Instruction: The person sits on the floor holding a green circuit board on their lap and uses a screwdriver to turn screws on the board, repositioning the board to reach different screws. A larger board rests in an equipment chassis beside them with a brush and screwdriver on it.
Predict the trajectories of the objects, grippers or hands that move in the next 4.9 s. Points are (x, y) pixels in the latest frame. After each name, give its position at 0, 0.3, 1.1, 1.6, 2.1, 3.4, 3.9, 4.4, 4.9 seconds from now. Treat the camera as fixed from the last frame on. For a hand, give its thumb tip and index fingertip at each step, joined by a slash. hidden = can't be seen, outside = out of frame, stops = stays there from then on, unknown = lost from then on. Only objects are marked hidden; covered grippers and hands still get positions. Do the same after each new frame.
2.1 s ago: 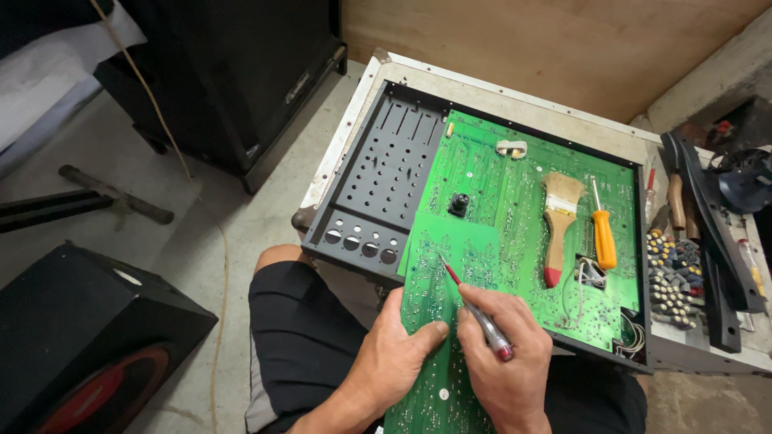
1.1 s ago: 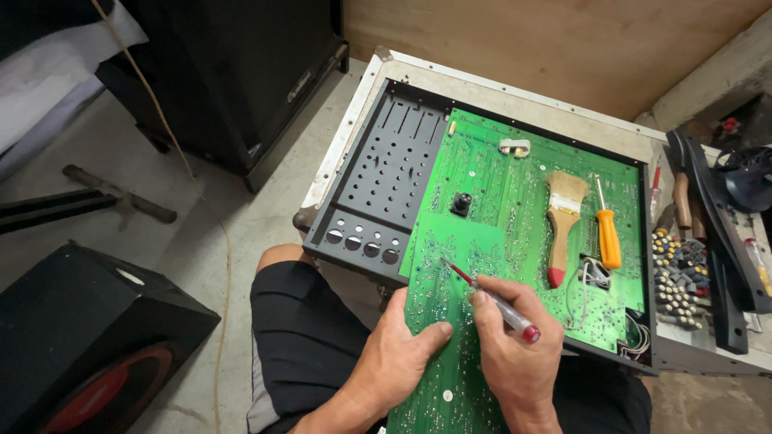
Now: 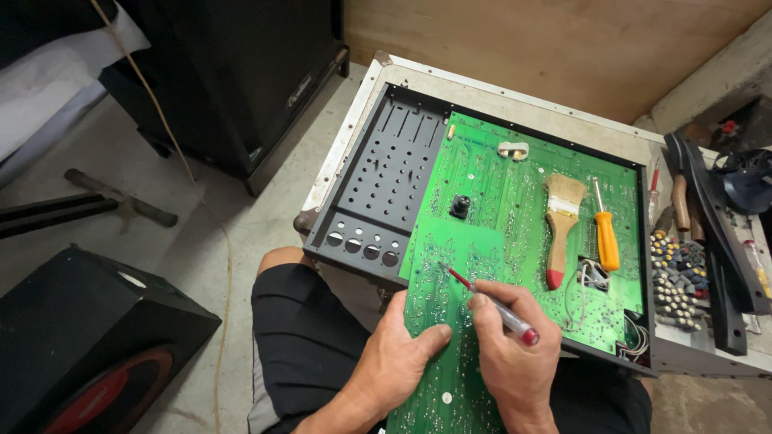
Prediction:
long green circuit board: (451, 351) (451, 350) (451, 352) (450, 351) (449, 350) (446, 342) (434, 327) (428, 320) (436, 309)
clear-handled red screwdriver: (490, 304) (487, 304) (496, 305) (484, 300) (491, 295) (548, 330) (536, 356) (508, 318) (507, 306)
left hand: (446, 329)/(431, 298) (447, 331)/(430, 298) (446, 332)/(430, 299) (446, 330)/(429, 298) (446, 329)/(431, 295) (441, 324)/(430, 284) (387, 274)/(410, 264) (396, 274)/(419, 268) (397, 263)/(420, 256)
right hand: (479, 297)/(479, 284) (477, 298)/(479, 284) (485, 300)/(490, 286) (474, 297)/(479, 283) (478, 294)/(483, 279) (534, 337)/(552, 313) (524, 349)/(532, 334) (498, 312)/(495, 285) (493, 302)/(497, 278)

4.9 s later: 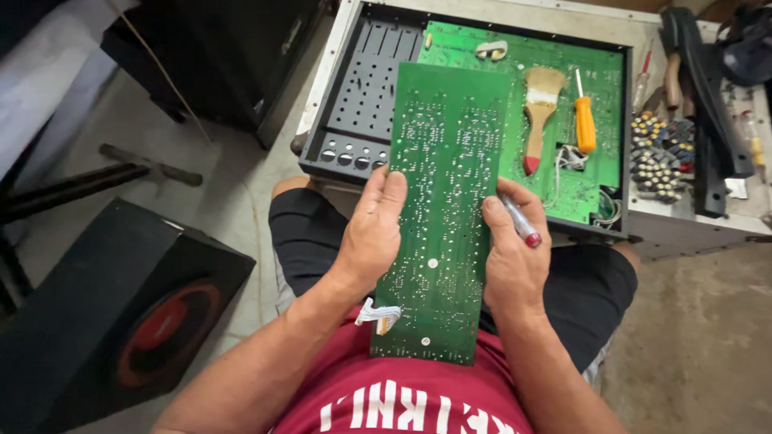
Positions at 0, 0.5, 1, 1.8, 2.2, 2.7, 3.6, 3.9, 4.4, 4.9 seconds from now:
long green circuit board: (439, 215) (444, 225) (446, 223) (450, 221) (454, 220) (463, 224) (412, 194) (384, 172) (378, 151) (380, 144)
clear-handled red screwdriver: (507, 205) (513, 219) (510, 218) (521, 219) (526, 217) (537, 218) (525, 238) (542, 278) (454, 322) (488, 288)
left hand: (396, 174)/(420, 168) (411, 199)/(419, 176) (418, 202)/(421, 175) (383, 216)/(434, 208) (391, 220)/(453, 229) (398, 233)/(455, 245) (354, 217)/(403, 212) (330, 199)/(387, 192) (323, 179)/(379, 164) (322, 168)/(384, 156)
right hand: (492, 202)/(496, 181) (495, 217)/(501, 194) (492, 217)/(501, 193) (502, 221)/(515, 189) (512, 216)/(517, 190) (521, 210)/(523, 193) (516, 239)/(519, 219) (533, 267)/(529, 254) (439, 315)/(440, 306) (474, 282)/(478, 269)

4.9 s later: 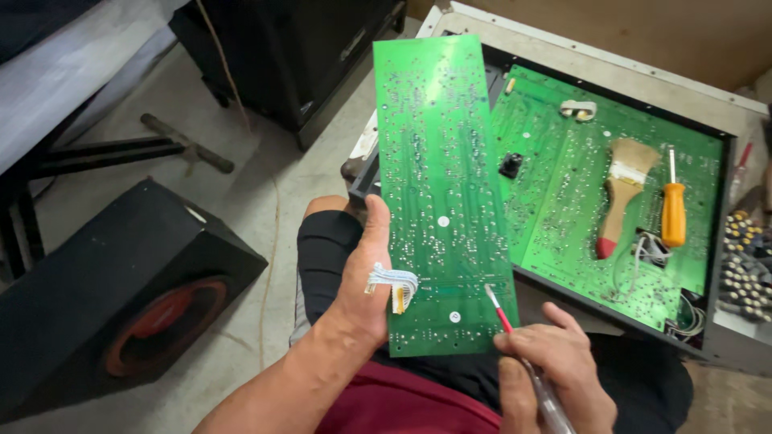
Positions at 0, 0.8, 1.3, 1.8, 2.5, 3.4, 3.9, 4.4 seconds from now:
long green circuit board: (439, 184) (432, 168) (432, 170) (433, 172) (427, 176) (416, 167) (415, 165) (414, 176)
clear-handled red screwdriver: (531, 368) (546, 376) (540, 372) (543, 379) (545, 383) (545, 378) (535, 375) (538, 373)
left hand: (373, 197)/(440, 197) (363, 183)/(423, 170) (362, 185)/(418, 172) (364, 185)/(421, 175) (365, 188)/(424, 180) (349, 183)/(415, 173) (347, 182)/(411, 170) (357, 192)/(424, 188)
right hand: (514, 357)/(522, 344) (518, 345)/(530, 345) (508, 338)/(522, 339) (512, 340)/(524, 345) (513, 341)/(528, 347) (506, 338)/(514, 326) (494, 329)/(508, 324) (498, 328)/(514, 319)

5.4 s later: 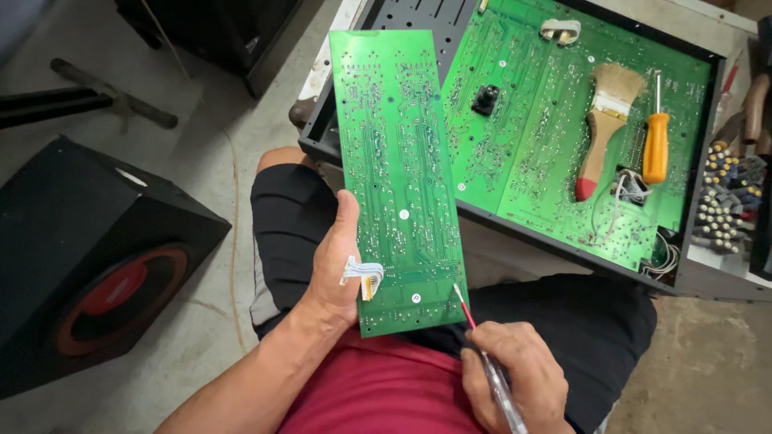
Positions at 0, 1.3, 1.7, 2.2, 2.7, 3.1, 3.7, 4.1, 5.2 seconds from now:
clear-handled red screwdriver: (490, 366) (498, 360) (497, 356) (509, 361) (495, 356) (498, 360) (502, 361) (501, 353) (508, 352)
right hand: (469, 345)/(482, 334) (473, 338)/(487, 321) (475, 335)/(488, 316) (485, 339)/(494, 329) (472, 338)/(484, 321) (473, 337)/(485, 322) (479, 335)/(490, 324) (480, 332)/(490, 321) (486, 329)/(496, 319)

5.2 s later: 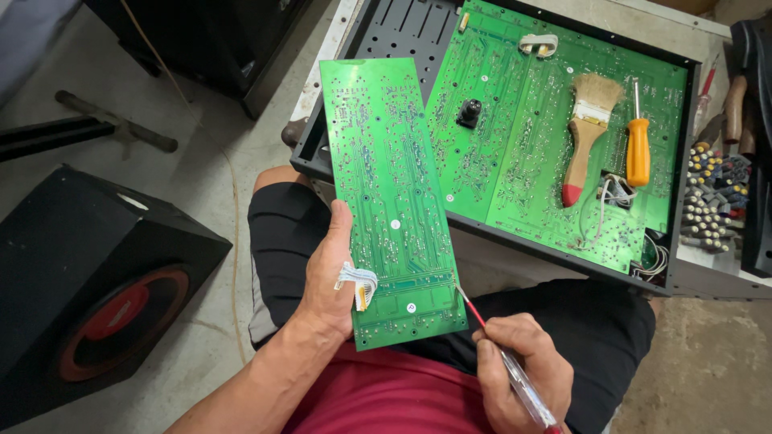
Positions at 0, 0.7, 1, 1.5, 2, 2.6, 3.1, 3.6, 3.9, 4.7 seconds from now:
clear-handled red screwdriver: (508, 362) (529, 342) (521, 353) (514, 355) (515, 356) (509, 348) (509, 342) (505, 348) (513, 340) (495, 340)
right hand: (485, 338)/(494, 328) (491, 315)/(495, 301) (478, 320)/(486, 312) (474, 320)/(483, 314) (473, 318)/(482, 314) (470, 308)/(483, 303) (469, 308)/(478, 302) (461, 310)/(473, 304) (471, 306)/(480, 299) (449, 310)/(455, 303)

